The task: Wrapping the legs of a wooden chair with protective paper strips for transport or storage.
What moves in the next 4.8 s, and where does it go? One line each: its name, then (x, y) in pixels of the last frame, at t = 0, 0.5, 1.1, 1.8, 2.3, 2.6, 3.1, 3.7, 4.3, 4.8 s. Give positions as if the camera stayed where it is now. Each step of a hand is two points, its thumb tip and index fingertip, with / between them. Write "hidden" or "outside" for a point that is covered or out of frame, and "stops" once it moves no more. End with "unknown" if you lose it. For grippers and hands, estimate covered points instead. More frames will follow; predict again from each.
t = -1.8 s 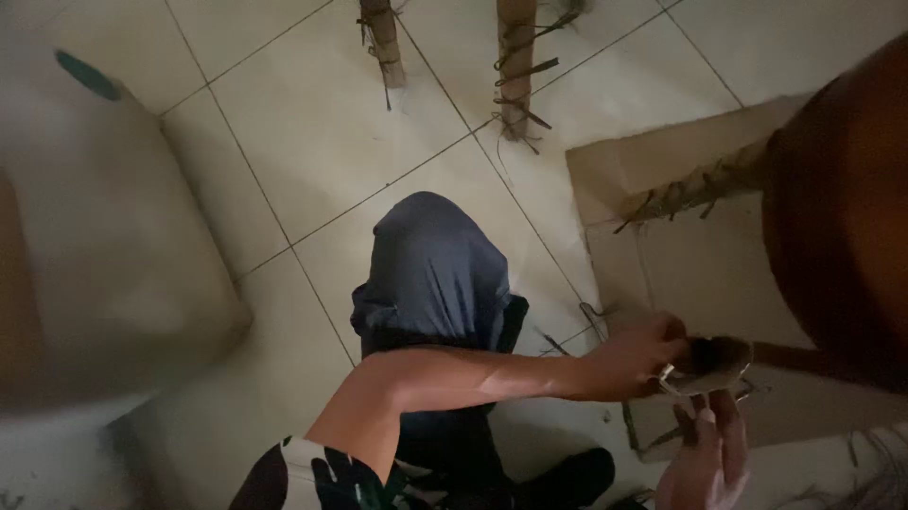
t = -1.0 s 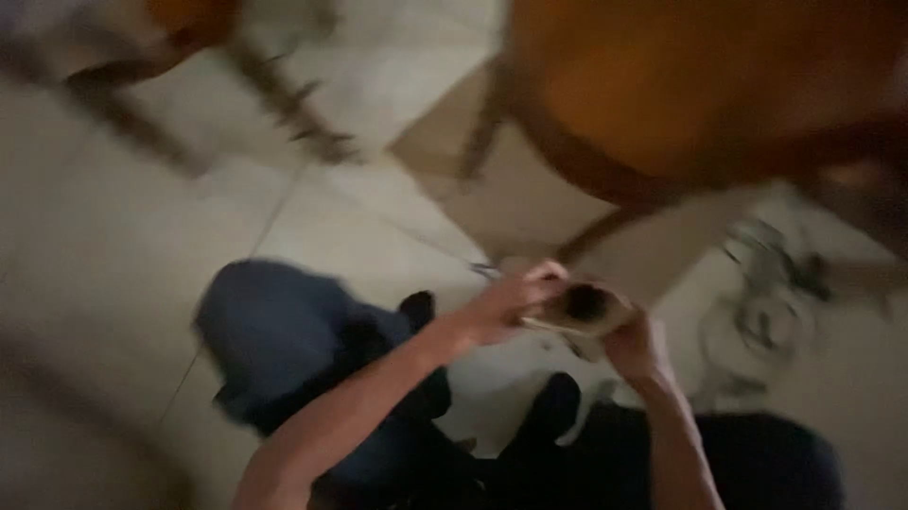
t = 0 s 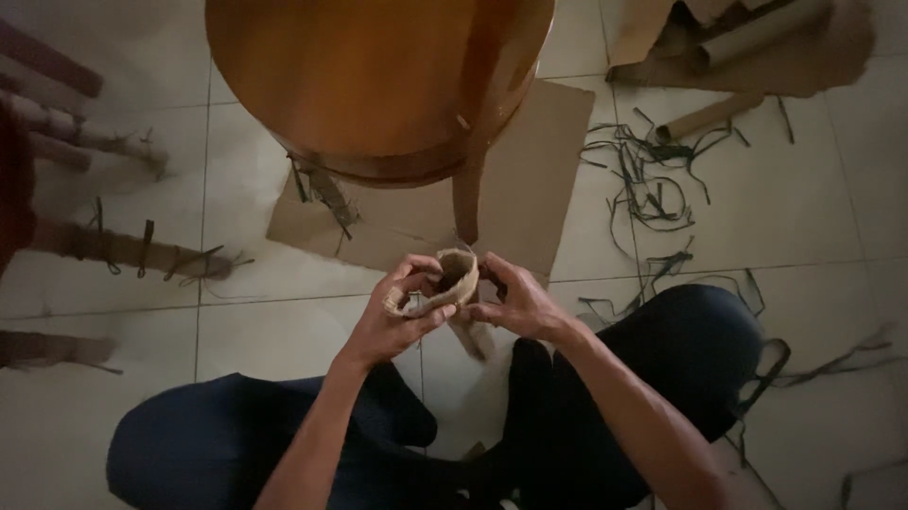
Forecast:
brown cardboard wrapping sleeve: (448, 295) (456, 324) (461, 211) (454, 182) (485, 185) (485, 180) (479, 181) (484, 184) (476, 181) (475, 178)
thin dark green tie strip: hidden hidden (523, 124) (479, 161) hidden hidden hidden hidden hidden hidden
left hand: (453, 318)/(445, 309) (461, 313)/(448, 285) (442, 203)/(437, 202) (455, 170)/(423, 168) (506, 194)/(475, 164) (501, 180)/(490, 152) (502, 183)/(489, 150) (505, 179)/(497, 156) (507, 172)/(473, 144) (498, 176)/(493, 170)
right hand: (460, 314)/(466, 276) (465, 328)/(467, 299) (487, 182)/(504, 150) (446, 199)/(460, 167) (492, 151)/(481, 157) (467, 200)/(496, 153) (460, 214)/(480, 170) (477, 206)/(488, 170) (470, 203)/(475, 183) (472, 195)/(472, 182)

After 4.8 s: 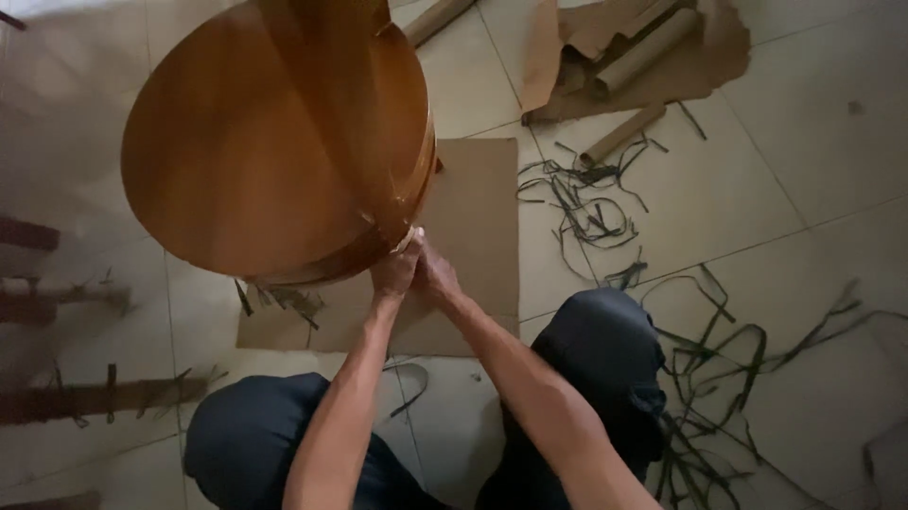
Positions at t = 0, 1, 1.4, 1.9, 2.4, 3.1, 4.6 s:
brown cardboard wrapping sleeve: (406, 244) (411, 248) (414, 252) (397, 280) (391, 283) (395, 274) (394, 275)
thin dark green tie strip: hidden hidden hidden (445, 288) (438, 272) hidden (399, 264)
left hand: (427, 236)/(421, 232) (428, 241)/(425, 239) (435, 224)/(428, 217) (420, 228)/(405, 209) (405, 227)/(400, 208) (377, 237)/(387, 247) (399, 300)/(405, 302)
right hand: (406, 261)/(406, 247) (409, 263)/(419, 255) (436, 202)/(434, 180) (385, 249)/(390, 234) (377, 244)/(390, 220) (412, 251)/(420, 226) (412, 267)/(407, 265)

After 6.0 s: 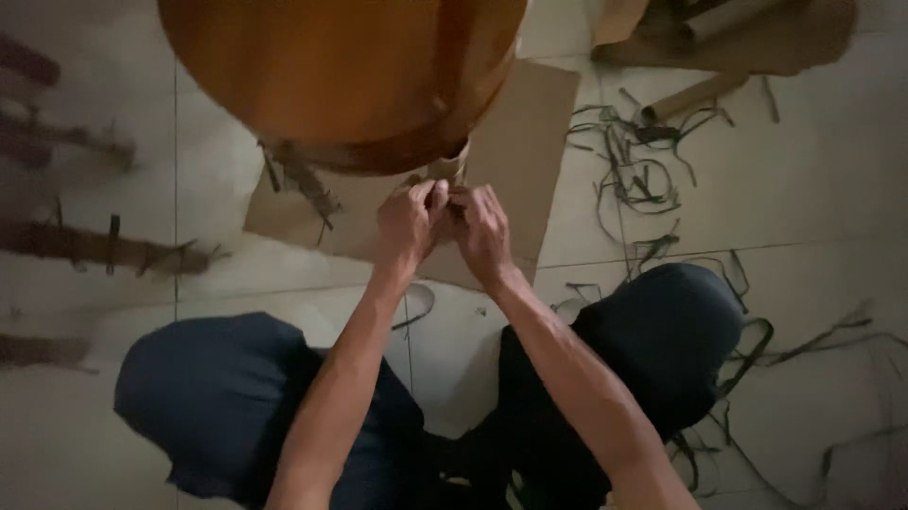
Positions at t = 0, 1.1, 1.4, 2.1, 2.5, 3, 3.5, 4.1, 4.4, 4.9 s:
thin dark green tie strip: (448, 193) (479, 176) (476, 178) (474, 172) (465, 175) (457, 180) stops
left hand: (443, 185)/(435, 203) (398, 189)/(403, 186) (406, 196)/(401, 194) (400, 181)/(387, 154) (406, 165)/(413, 162) (440, 172)/(428, 158) (447, 168)/(436, 173) (451, 172)/(439, 169) (451, 175)/(438, 170) (450, 180)/(444, 175)
right hand: (455, 203)/(447, 204) (529, 157)/(513, 164) (515, 137)/(503, 150) (502, 137)/(497, 149) (468, 166)/(474, 169) (467, 162)/(458, 173) (459, 184)/(446, 186) (451, 181)/(458, 174) (458, 182)/(456, 178) (453, 171)/(462, 173)

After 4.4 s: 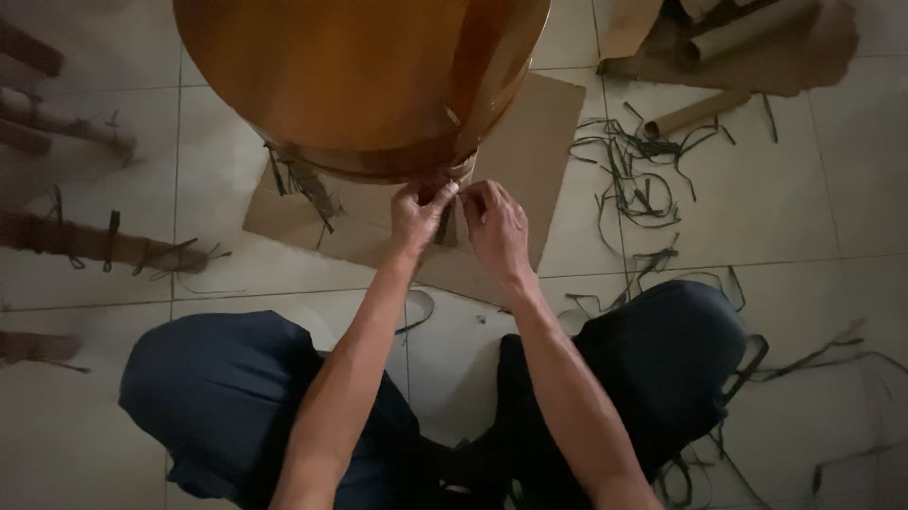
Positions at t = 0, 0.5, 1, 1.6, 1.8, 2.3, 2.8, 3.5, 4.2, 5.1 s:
thin dark green tie strip: (454, 198) (455, 195) (456, 189) (472, 180) (473, 178) (469, 181) (464, 205) (483, 207) stops
thin dark green tie strip: hidden hidden hidden hidden hidden hidden hidden hidden (640, 297) (538, 132)
left hand: (457, 188)/(445, 183) (457, 193)/(450, 188) (448, 187)/(445, 187) (447, 194)/(442, 189) (449, 199)/(448, 185) (437, 188)/(423, 179) (457, 185)/(456, 199) (409, 240)/(401, 249) (416, 319)/(408, 316) (464, 241)/(423, 207)
right hand: (465, 198)/(464, 194) (461, 187)/(470, 189) (460, 192)/(457, 185) (459, 187)/(460, 189) (463, 189)/(463, 193) (479, 188)/(480, 187) (473, 217)/(465, 217) (663, 335)/(652, 315) (640, 309)/(644, 304) (546, 133)/(553, 135)

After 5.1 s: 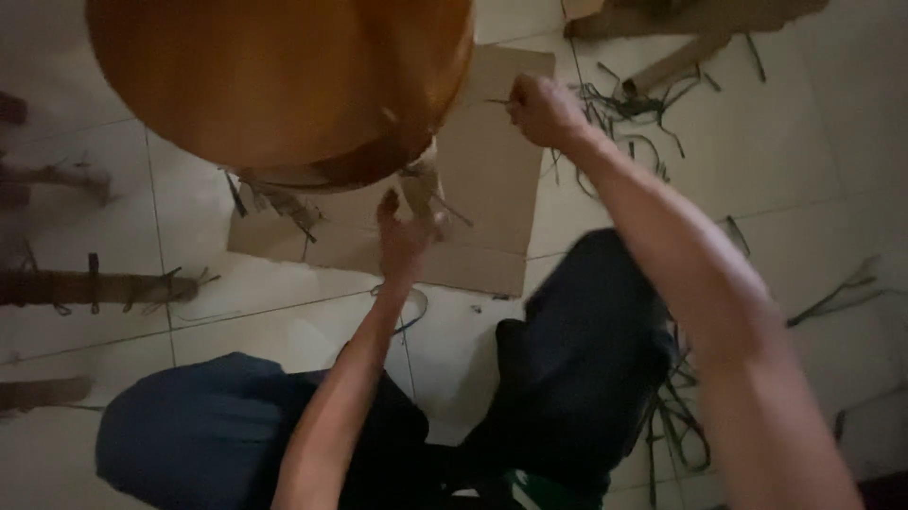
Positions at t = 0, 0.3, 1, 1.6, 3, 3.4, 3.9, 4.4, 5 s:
thin dark green tie strip: (502, 102) (453, 135) (441, 165) (437, 157) (418, 188) (417, 174) (421, 158) (432, 195) (436, 196)
left hand: (440, 223)/(396, 193) (447, 178)/(420, 160) (437, 170)/(436, 173) (402, 163)/(407, 160) (413, 162)/(402, 164) (412, 164)/(411, 157) (388, 168)/(396, 163) (423, 183)/(434, 191) (431, 176)/(435, 191)
right hand: (511, 103)/(519, 104) (469, 132)/(470, 136) (440, 163)/(419, 154) (437, 162)/(421, 149) (436, 157)/(440, 145) (432, 157)/(434, 140) (466, 149)/(465, 149) (435, 199)/(431, 207) (416, 217)/(407, 225)

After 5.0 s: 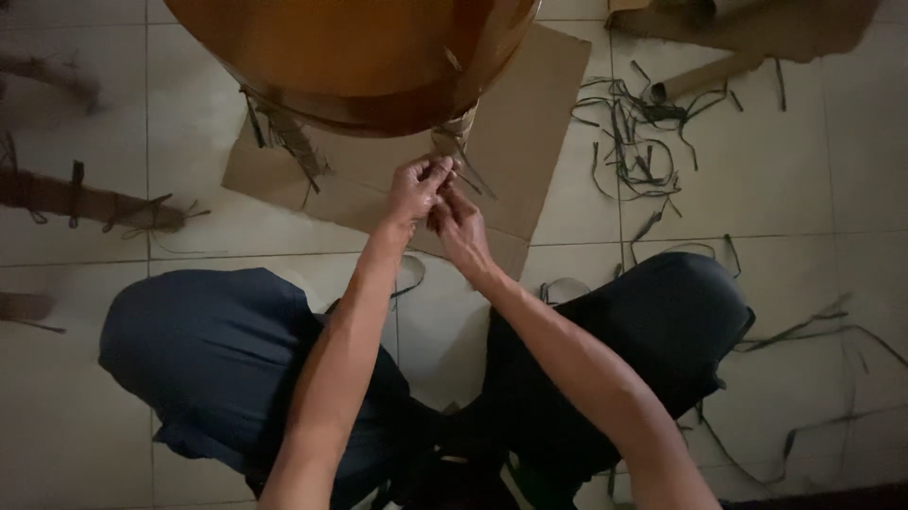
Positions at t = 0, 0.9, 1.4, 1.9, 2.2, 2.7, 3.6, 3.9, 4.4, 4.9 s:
thin dark green tie strip: (457, 178) (441, 201) (452, 170) (442, 163) (452, 173) (453, 157) (460, 149) (461, 148) (458, 153) (457, 172)
left hand: (454, 157)/(454, 173) (441, 160)/(444, 162) (447, 167)/(451, 172) (446, 167)/(449, 178) (454, 171)/(445, 185) (416, 163)/(422, 166) (447, 155)/(439, 159) (455, 155)/(444, 175) (450, 151)/(442, 169) (458, 162)/(454, 163)
right hand: (435, 197)/(424, 203) (447, 201)/(443, 214) (464, 157)/(460, 169) (451, 169)/(451, 169) (464, 166)/(459, 175) (495, 155)/(493, 161) (495, 123)/(503, 129) (502, 131)/(511, 133) (474, 162)/(469, 165) (459, 177)/(453, 188)

